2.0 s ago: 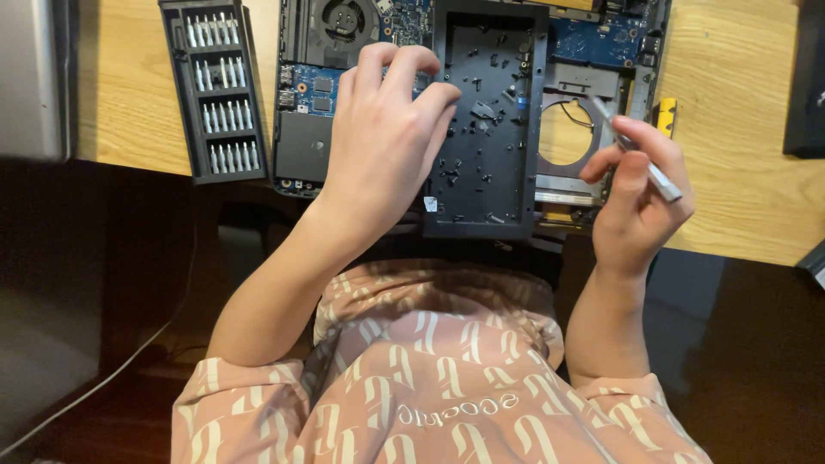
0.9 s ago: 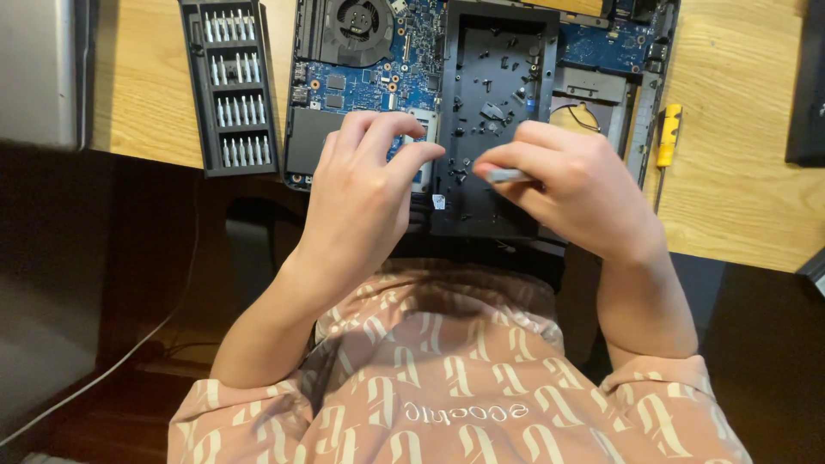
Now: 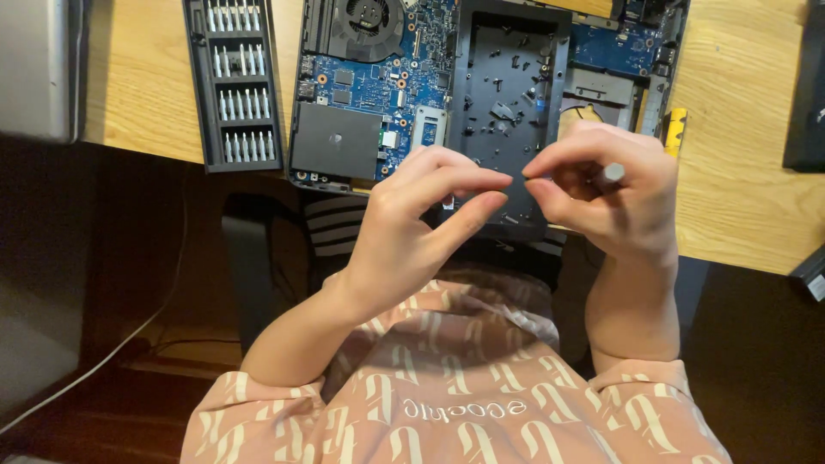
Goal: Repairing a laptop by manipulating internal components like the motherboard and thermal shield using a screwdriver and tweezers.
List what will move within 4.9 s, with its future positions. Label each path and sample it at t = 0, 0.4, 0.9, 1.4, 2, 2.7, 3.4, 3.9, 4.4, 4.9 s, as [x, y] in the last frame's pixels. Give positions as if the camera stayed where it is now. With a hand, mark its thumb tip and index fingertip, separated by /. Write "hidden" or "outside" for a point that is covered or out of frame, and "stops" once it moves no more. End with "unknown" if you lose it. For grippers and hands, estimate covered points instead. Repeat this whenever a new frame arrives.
silver precision screwdriver: [606, 175] [619, 210] [587, 226] [553, 169] [655, 121] [596, 209] [582, 210] [576, 213] [577, 216] [569, 210]
black rectangular screw tray: [507, 120] [507, 120] [507, 120] [511, 97] [586, 100] [576, 130] stops
tiny black screw: [523, 178] [531, 206] [503, 211] [479, 180] [487, 182] [496, 185] [503, 190] [496, 196] [487, 198] [480, 192]
left hand: [495, 201]/[498, 174] [513, 210]/[522, 200] [487, 220]/[489, 215] [471, 190]/[473, 179] [521, 178]/[520, 181] [482, 179]/[494, 175] [493, 191]/[503, 183] [491, 205]/[492, 189] [492, 208]/[494, 189] [490, 209]/[493, 182]
right hand: [529, 184]/[535, 167] [535, 209]/[551, 191] [526, 240]/[535, 207] [529, 161]/[552, 122] [620, 129]/[647, 99] [614, 215]/[607, 199] [587, 219]/[600, 204] [577, 221]/[598, 207] [571, 227]/[594, 214] [575, 218]/[593, 203]

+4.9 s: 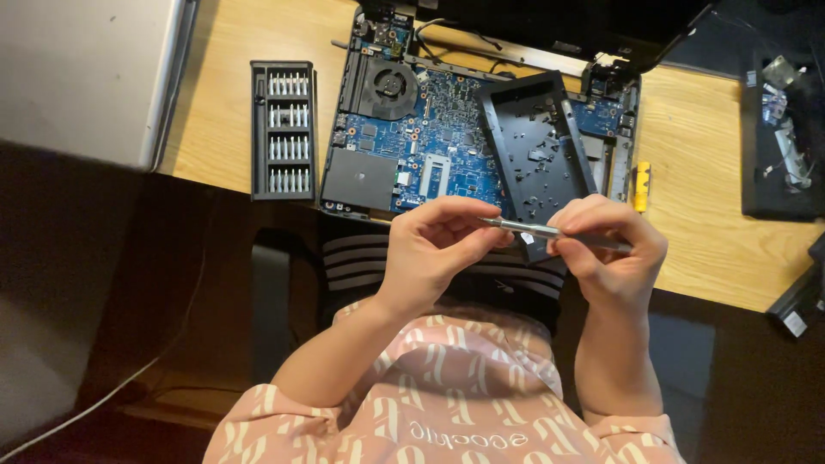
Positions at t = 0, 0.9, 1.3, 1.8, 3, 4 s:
silver precision screwdriver: [554, 233] [438, 120] [431, 116] [424, 117] [403, 120] [370, 134]
tiny black screw: [482, 219] [380, 144] [379, 142] [373, 143] [367, 145] hidden
left hand: [491, 233]/[493, 211] [405, 206]/[386, 179] [405, 205]/[387, 179] [405, 204]/[389, 178] [403, 203]/[391, 178] [409, 208]/[386, 181]
right hand: [560, 238]/[573, 227] [447, 122]/[440, 106] [431, 120]/[429, 106] [425, 124]/[421, 108] [398, 129]/[404, 111] [370, 145]/[384, 117]

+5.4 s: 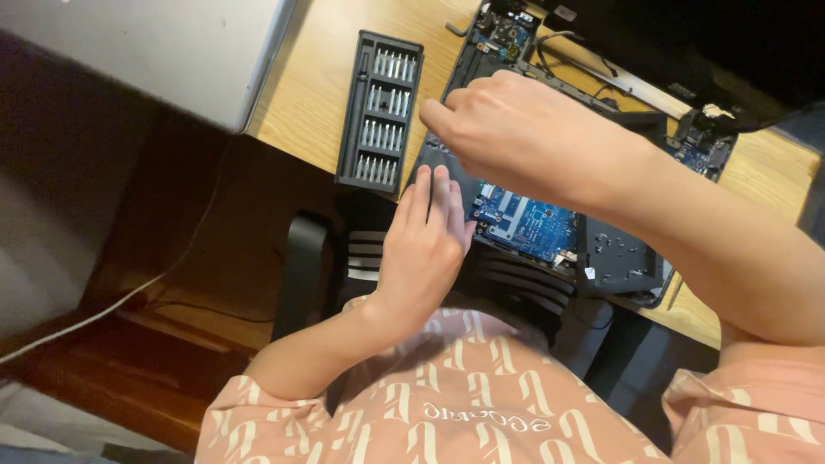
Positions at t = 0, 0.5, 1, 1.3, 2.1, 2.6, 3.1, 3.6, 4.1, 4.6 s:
silver precision screwdriver: hidden hidden hidden hidden [478, 111] [471, 112] [465, 112] [458, 113] [615, 82] [751, 211]
left hand: [466, 224]/[447, 181] [469, 231]/[455, 186] [447, 193]/[438, 173] [436, 139]/[427, 127] [456, 137]/[453, 117] [463, 128]/[458, 113] [465, 123]/[459, 113] [463, 119]/[471, 109] [451, 161]/[462, 119] [447, 156]/[444, 129]
right hand: [464, 141]/[466, 122] [454, 161]/[459, 160] [448, 147]/[450, 127] [432, 131]/[438, 118] [469, 128]/[471, 113] [460, 126]/[487, 107] [441, 118]/[471, 92] [448, 91]/[501, 77] [681, 65]/[686, 66] [722, 260]/[737, 209]

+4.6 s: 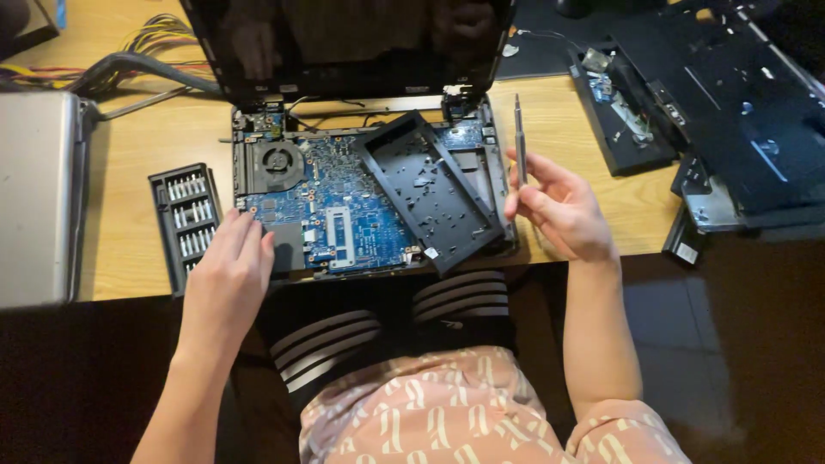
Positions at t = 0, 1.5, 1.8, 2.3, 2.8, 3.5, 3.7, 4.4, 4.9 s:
silver precision screwdriver: [521, 148] [526, 203] [526, 204] [523, 206] [492, 235] [482, 255] stops
tiny black screw: hidden hidden hidden hidden [431, 202] [440, 241] [439, 242] [434, 239] [435, 235]
left hand: [273, 238]/[258, 221] [389, 160]/[384, 159] [394, 159]/[386, 161] [415, 153]/[404, 151] [428, 205]/[423, 198] [432, 248]/[432, 239] [431, 249]/[432, 241] [426, 243]/[429, 231] [427, 240]/[431, 229]
right hand: [527, 192]/[516, 151] [519, 209]/[512, 200] [518, 209]/[511, 199] [519, 213]/[510, 203] [490, 245]/[490, 216] [479, 261]/[472, 242] [477, 263]/[468, 245] [467, 261]/[465, 243] [468, 258]/[466, 238]

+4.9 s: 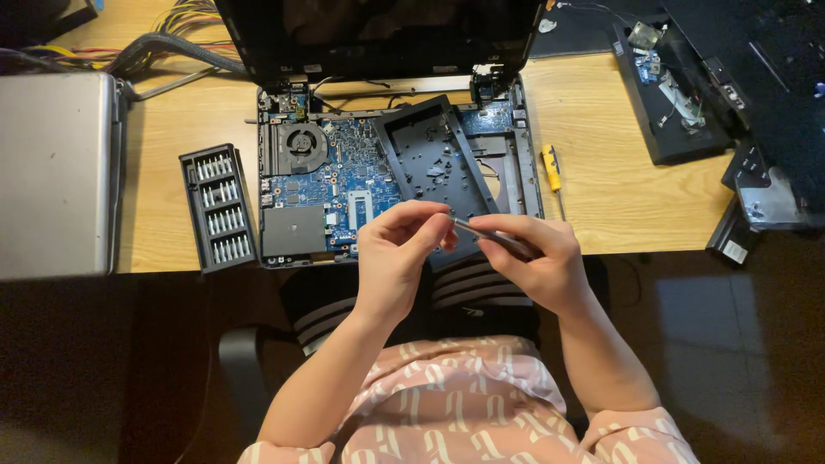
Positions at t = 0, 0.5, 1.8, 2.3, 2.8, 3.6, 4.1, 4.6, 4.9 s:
silver precision screwdriver: [494, 237] [486, 226] [293, 235] [288, 239] [275, 250] hidden hidden hidden hidden
tiny black screw: [450, 217] [437, 202] [273, 255] [270, 256] hidden hidden hidden hidden hidden
left hand: [441, 222]/[446, 211] [378, 215]/[405, 202] [374, 269]/[335, 237] [370, 268]/[331, 233] [373, 265]/[335, 237] [375, 266]/[339, 238] [374, 263]/[344, 244] [373, 263]/[342, 244] [370, 262]/[345, 250]
right hand: [484, 242]/[481, 221] [481, 234]/[475, 212] [305, 244]/[295, 236] [299, 247]/[302, 240] [291, 250]/[300, 238] [277, 241]/[281, 234] [273, 244]/[279, 241] [267, 246]/[272, 243] [269, 251]/[273, 247]

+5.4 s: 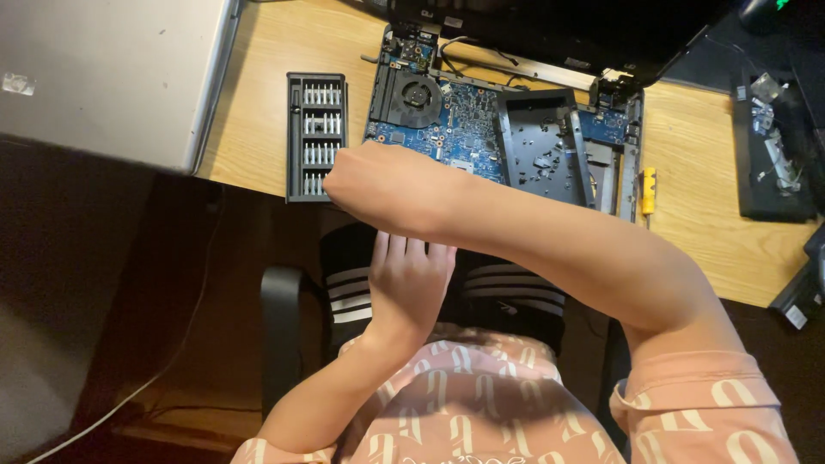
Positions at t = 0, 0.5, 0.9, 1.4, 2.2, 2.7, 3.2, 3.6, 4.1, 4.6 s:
left hand: [453, 242]/[436, 227] [378, 198]/[354, 183] [369, 196]/[356, 186] [367, 198]/[360, 198] [368, 199]/[360, 192] [365, 198]/[351, 181] [367, 192]/[363, 190] [374, 202]/[365, 184] [370, 199]/[363, 195] [367, 199]/[370, 190]
right hand: [364, 201]/[375, 200] [326, 181]/[326, 152] [353, 188]/[356, 166] [356, 202]/[380, 182] [363, 208]/[381, 190] [357, 207]/[372, 185] [352, 200]/[376, 173] [344, 201]/[365, 177] [347, 201]/[361, 174] [354, 208]/[357, 184]

